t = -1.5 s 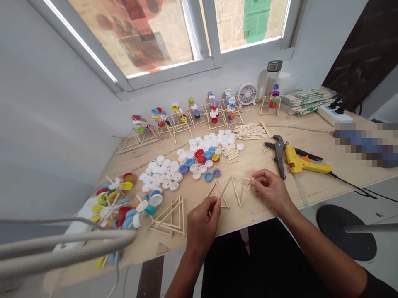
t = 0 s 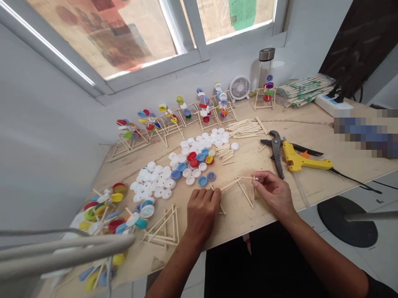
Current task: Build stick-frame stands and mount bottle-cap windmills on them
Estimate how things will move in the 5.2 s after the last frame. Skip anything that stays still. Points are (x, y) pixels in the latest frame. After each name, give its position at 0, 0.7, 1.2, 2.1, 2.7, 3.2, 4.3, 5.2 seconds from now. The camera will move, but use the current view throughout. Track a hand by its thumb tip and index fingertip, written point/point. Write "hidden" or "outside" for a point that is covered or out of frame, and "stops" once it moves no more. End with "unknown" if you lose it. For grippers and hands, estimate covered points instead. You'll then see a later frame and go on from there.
left hand: (217, 194)/(217, 197) (217, 191)/(218, 191) (224, 206)/(225, 207) (225, 214)/(227, 216) (226, 216)/(228, 216) (225, 217)/(227, 213) (223, 213)/(226, 212) (223, 213)/(226, 207)
right hand: (253, 182)/(251, 178) (253, 182)/(251, 178) (253, 182)/(251, 178) (252, 182)/(251, 178) (252, 182)/(251, 177) (252, 182)/(250, 178) (249, 186)/(247, 178) (246, 189)/(244, 180)

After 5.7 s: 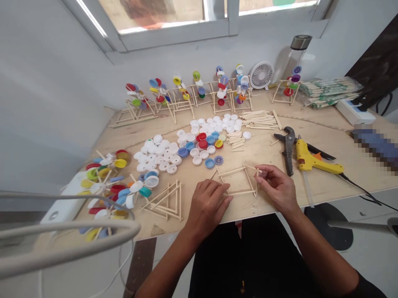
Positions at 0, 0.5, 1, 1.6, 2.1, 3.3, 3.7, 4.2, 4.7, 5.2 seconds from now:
wooden stick frame with triangular ends: (237, 182) (245, 180) (248, 179) (248, 179) (248, 179) (235, 183) stops
left hand: (230, 195)/(231, 189) (241, 182)/(241, 173) (246, 185)/(242, 168) (247, 185)/(243, 170) (248, 186)/(243, 170) (210, 201)/(211, 185) (210, 201)/(212, 186) (214, 204)/(220, 193) (217, 204)/(225, 197) (213, 206)/(223, 197)

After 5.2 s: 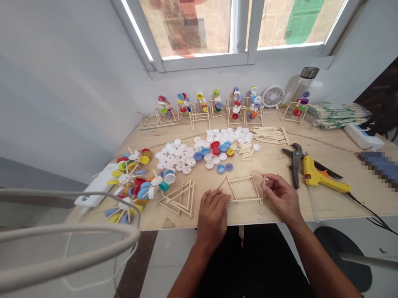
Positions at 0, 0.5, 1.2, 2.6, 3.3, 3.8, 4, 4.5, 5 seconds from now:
left hand: (221, 207)/(232, 199) (221, 201)/(228, 200) (220, 199)/(226, 202) (214, 200)/(222, 193) (212, 200)/(220, 194) stops
right hand: (262, 186)/(262, 177) (262, 186)/(262, 177) (262, 186)/(262, 177) (262, 185)/(262, 176) (272, 181)/(268, 175) (272, 180)/(269, 173) stops

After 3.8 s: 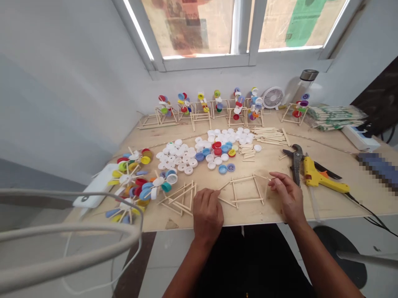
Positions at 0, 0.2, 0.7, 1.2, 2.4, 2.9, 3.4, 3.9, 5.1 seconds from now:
right hand: (275, 180)/(271, 174) (276, 179)/(272, 173) (277, 179)/(272, 173) (277, 179)/(272, 174) (281, 180)/(274, 175) (322, 176)/(320, 171) (319, 185)/(315, 172) (314, 187)/(311, 175) (244, 216)/(235, 210)

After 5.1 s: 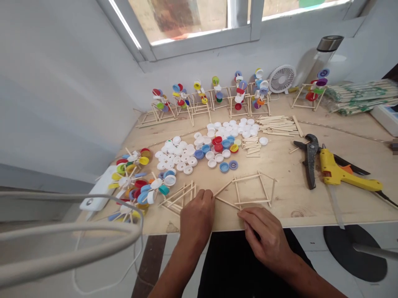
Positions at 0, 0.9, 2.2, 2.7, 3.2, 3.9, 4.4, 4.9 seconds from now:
yellow hot glue gun: (336, 171) (336, 171) (336, 171) (336, 171) (336, 171) (334, 170) (340, 168) (305, 222)
left hand: (210, 199)/(211, 202) (210, 198)/(210, 201) (228, 199)/(220, 192) (234, 197)/(234, 197) (232, 199)/(231, 198) stops
right hand: (248, 224)/(238, 217) (247, 224)/(237, 217) (248, 224)/(238, 218) (256, 226)/(244, 219) (360, 188)/(354, 175) (343, 179)/(338, 165) (346, 178)/(345, 166) (301, 235)/(292, 227)

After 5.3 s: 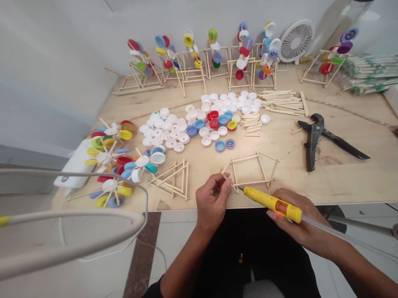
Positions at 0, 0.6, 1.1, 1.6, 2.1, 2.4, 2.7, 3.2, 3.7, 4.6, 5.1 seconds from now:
yellow hot glue gun: (276, 205) (274, 205) (274, 205) (274, 205) (297, 209) outside (370, 158) (341, 147) (337, 153) stops
right hand: (269, 211)/(274, 214) (268, 210)/(276, 215) (267, 210)/(276, 215) (267, 210)/(278, 216) (286, 216)/(289, 221) (391, 191)/(384, 179) (356, 163)/(361, 154) (338, 155)/(344, 146) (283, 194)/(274, 187) (256, 187)/(251, 192) (257, 188)/(251, 192)

